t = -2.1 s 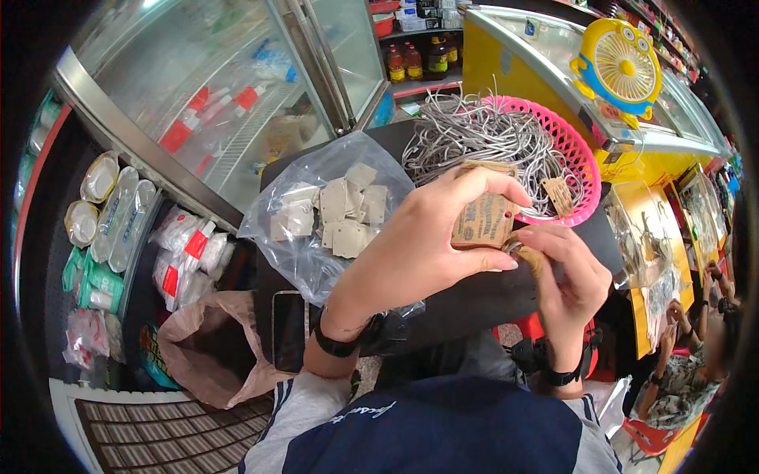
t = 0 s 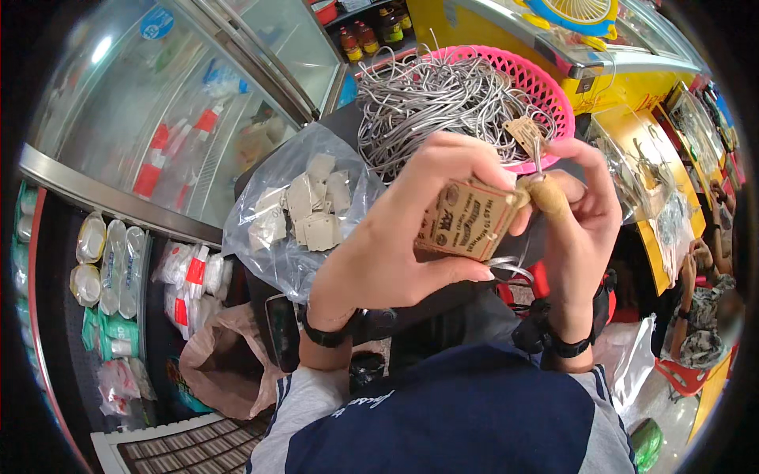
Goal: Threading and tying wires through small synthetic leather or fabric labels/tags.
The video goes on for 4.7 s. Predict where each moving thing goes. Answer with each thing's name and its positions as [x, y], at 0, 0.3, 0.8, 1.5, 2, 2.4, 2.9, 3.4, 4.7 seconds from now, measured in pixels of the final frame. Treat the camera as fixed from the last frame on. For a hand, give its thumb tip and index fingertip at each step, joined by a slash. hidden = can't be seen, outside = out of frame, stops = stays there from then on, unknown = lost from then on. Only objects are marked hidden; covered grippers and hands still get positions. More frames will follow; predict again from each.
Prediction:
stack of brown printed and cream tags: [470, 219] [450, 199] [455, 201] [451, 193] [468, 216] [466, 217] [467, 220] [471, 204] [463, 207]
grey cord: [512, 261] [507, 261] [509, 271] [507, 271] [508, 289] [505, 295] [508, 294] [520, 271] [498, 261]
left hand: [491, 279]/[503, 188] [481, 286]/[463, 140] [476, 288]/[463, 137] [480, 285]/[458, 132] [477, 287]/[463, 145] [476, 296]/[466, 149] [480, 296]/[471, 145] [493, 279]/[454, 124] [479, 273]/[492, 161]
right hand: [540, 187]/[534, 163] [499, 216]/[496, 201] [499, 229]/[499, 205] [488, 231]/[505, 209] [491, 241]/[494, 217] [493, 251]/[501, 221] [494, 248]/[504, 222] [526, 230]/[528, 188] [506, 234]/[512, 200]

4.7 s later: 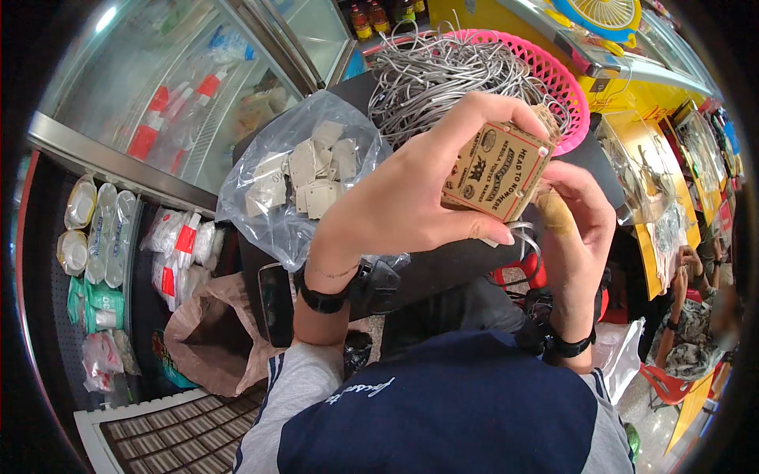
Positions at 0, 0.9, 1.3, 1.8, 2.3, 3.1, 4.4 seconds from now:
stack of brown printed and cream tags: [498, 172] [490, 193] [457, 158] [330, 136] [385, 293] [390, 295] [477, 287]
grey cord: [524, 233] [575, 184] [570, 171] [498, 204] [486, 333] [525, 242] [453, 245]
left hand: [505, 244]/[534, 128] [476, 238]/[519, 168] [467, 228]/[481, 103] [396, 213]/[316, 58] [442, 345]/[366, 223] [430, 316]/[377, 269] [492, 305]/[463, 280]
right hand: [534, 206]/[542, 173] [689, 178]/[683, 150] [652, 185]/[642, 169] [655, 230]/[621, 248] [618, 309]/[605, 280] [649, 250]/[634, 232] [494, 293]/[499, 284]

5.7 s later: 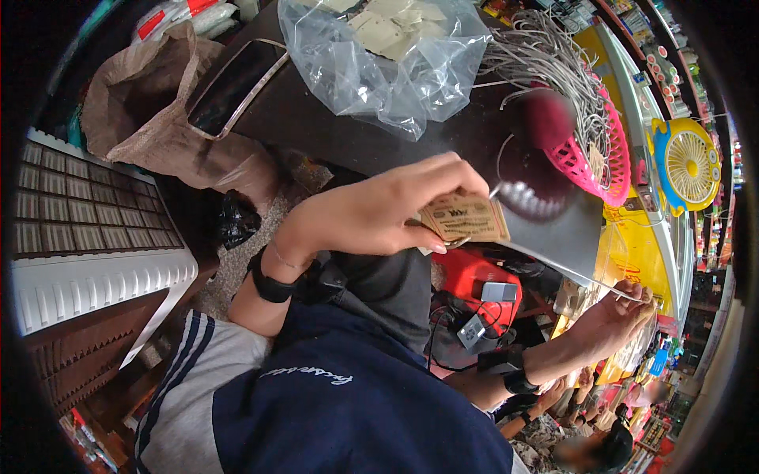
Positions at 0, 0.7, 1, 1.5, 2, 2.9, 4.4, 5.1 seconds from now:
stack of brown printed and cream tags: [465, 219] [467, 230] [466, 230] [469, 232] [471, 231] [471, 245] [460, 285] [444, 210]
grey cord: [546, 261] [513, 206] [514, 204] [512, 203] [515, 198] [511, 208] [520, 183] [513, 252]
left hand: [438, 252]/[480, 200] [442, 297]/[473, 203] [443, 297]/[473, 201] [447, 302]/[472, 201] [447, 300]/[475, 204] [449, 317]/[471, 212] [428, 313]/[490, 267] [418, 252]/[470, 206]
right hand: [650, 311]/[647, 291] [488, 248]/[519, 236] [490, 249]/[517, 247] [483, 263]/[519, 250] [517, 246]/[543, 250] [512, 259]/[534, 230] [520, 231]/[500, 228] [617, 281]/[616, 258]

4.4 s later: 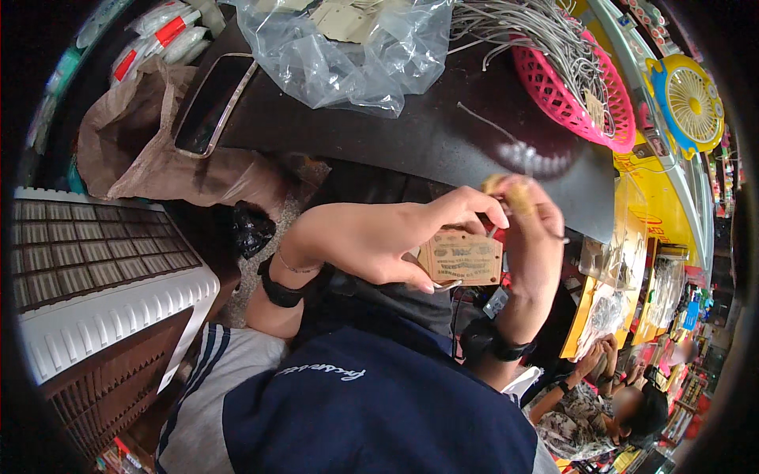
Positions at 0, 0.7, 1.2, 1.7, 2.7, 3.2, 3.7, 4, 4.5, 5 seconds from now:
stack of brown printed and cream tags: [463, 258] [431, 182] [462, 182] [474, 200] [478, 212] [449, 210] [456, 205] [459, 208] [462, 192] [455, 166]
grey cord: [510, 140] [520, 216] [547, 155] [534, 179] [537, 191] [535, 223] [509, 161] [498, 175] [518, 195] [557, 144]
left hand: [433, 292]/[491, 235] [412, 231]/[458, 173] [447, 232]/[485, 134] [458, 229]/[504, 173] [456, 242]/[506, 187] [428, 244]/[485, 174] [435, 240]/[480, 155] [438, 242]/[485, 160] [447, 241]/[488, 189] [452, 222]/[476, 131]
right hand: [521, 192]/[499, 192] [635, 233]/[631, 208] [512, 215]/[520, 197] [516, 210]/[520, 203] [518, 219]/[520, 197] [647, 233]/[640, 222] [495, 219]/[506, 203] [496, 213]/[508, 197] [540, 210]/[554, 175] [456, 230]/[472, 214]

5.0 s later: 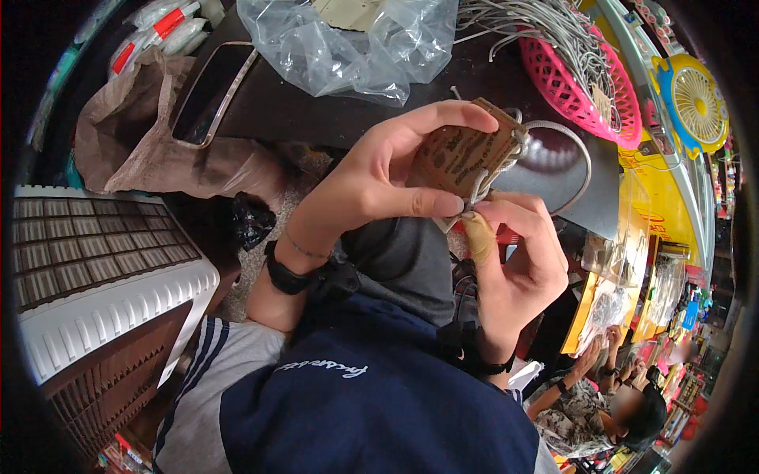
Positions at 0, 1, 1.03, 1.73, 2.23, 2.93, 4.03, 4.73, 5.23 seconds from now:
stack of brown printed and cream tags: [467, 156] [472, 170] [472, 169] [475, 173] [465, 161] [472, 174] [481, 201] [461, 196] [462, 186]
grey cord: [572, 137] [569, 164] [569, 163] [550, 176] [557, 157] [546, 172] [564, 195] [555, 213] [532, 188]
left hand: [463, 215]/[489, 121] [456, 235]/[500, 148] [457, 234]/[500, 148] [459, 219]/[504, 170] [460, 225]/[492, 148] [456, 219]/[499, 167] [458, 260]/[505, 181] [444, 246]/[491, 197] [450, 225]/[488, 186]
right hand: [465, 223]/[483, 207] [487, 220]/[480, 202] [489, 218]/[482, 200] [521, 193]/[516, 176] [489, 210]/[482, 193] [519, 185]/[525, 177] [561, 194]/[563, 184] [541, 203]/[538, 180] [524, 199]/[504, 193]

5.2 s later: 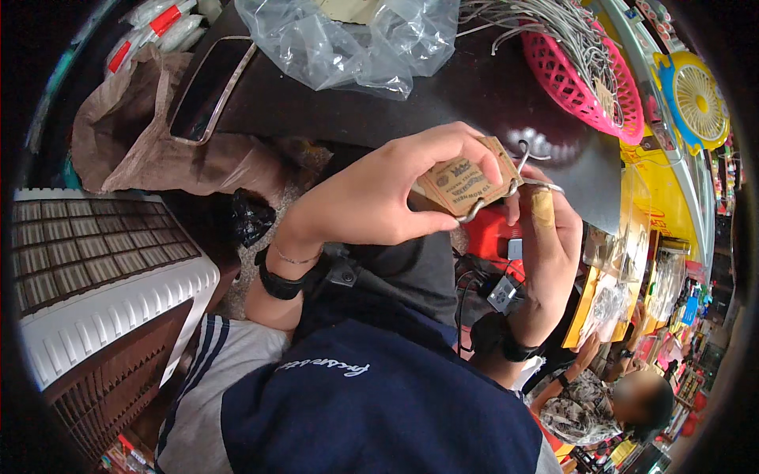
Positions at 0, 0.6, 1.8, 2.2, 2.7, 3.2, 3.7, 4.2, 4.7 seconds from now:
stack of brown printed and cream tags: [466, 181] [450, 219] [445, 241] [447, 226] [451, 207] [437, 249] [451, 251] [469, 224] hidden
grey cord: [536, 182] [524, 198] [535, 198] [478, 213] [522, 221] [566, 228] [574, 218] [547, 214] [483, 216]
left hand: [454, 221]/[493, 181] [450, 226]/[484, 205] [458, 222]/[473, 222] [448, 213]/[450, 202] [463, 253]/[510, 161] [493, 239]/[506, 218] [484, 241]/[514, 230] [470, 219]/[491, 223] [457, 215]/[467, 200]
right hand: [528, 194]/[507, 188] [565, 178]/[544, 168] [608, 203]/[611, 186] [491, 253]/[494, 232] [545, 222]/[554, 207] [682, 262]/[674, 229] [664, 227]/[656, 193] [609, 219]/[609, 197] [512, 242]/[520, 223]

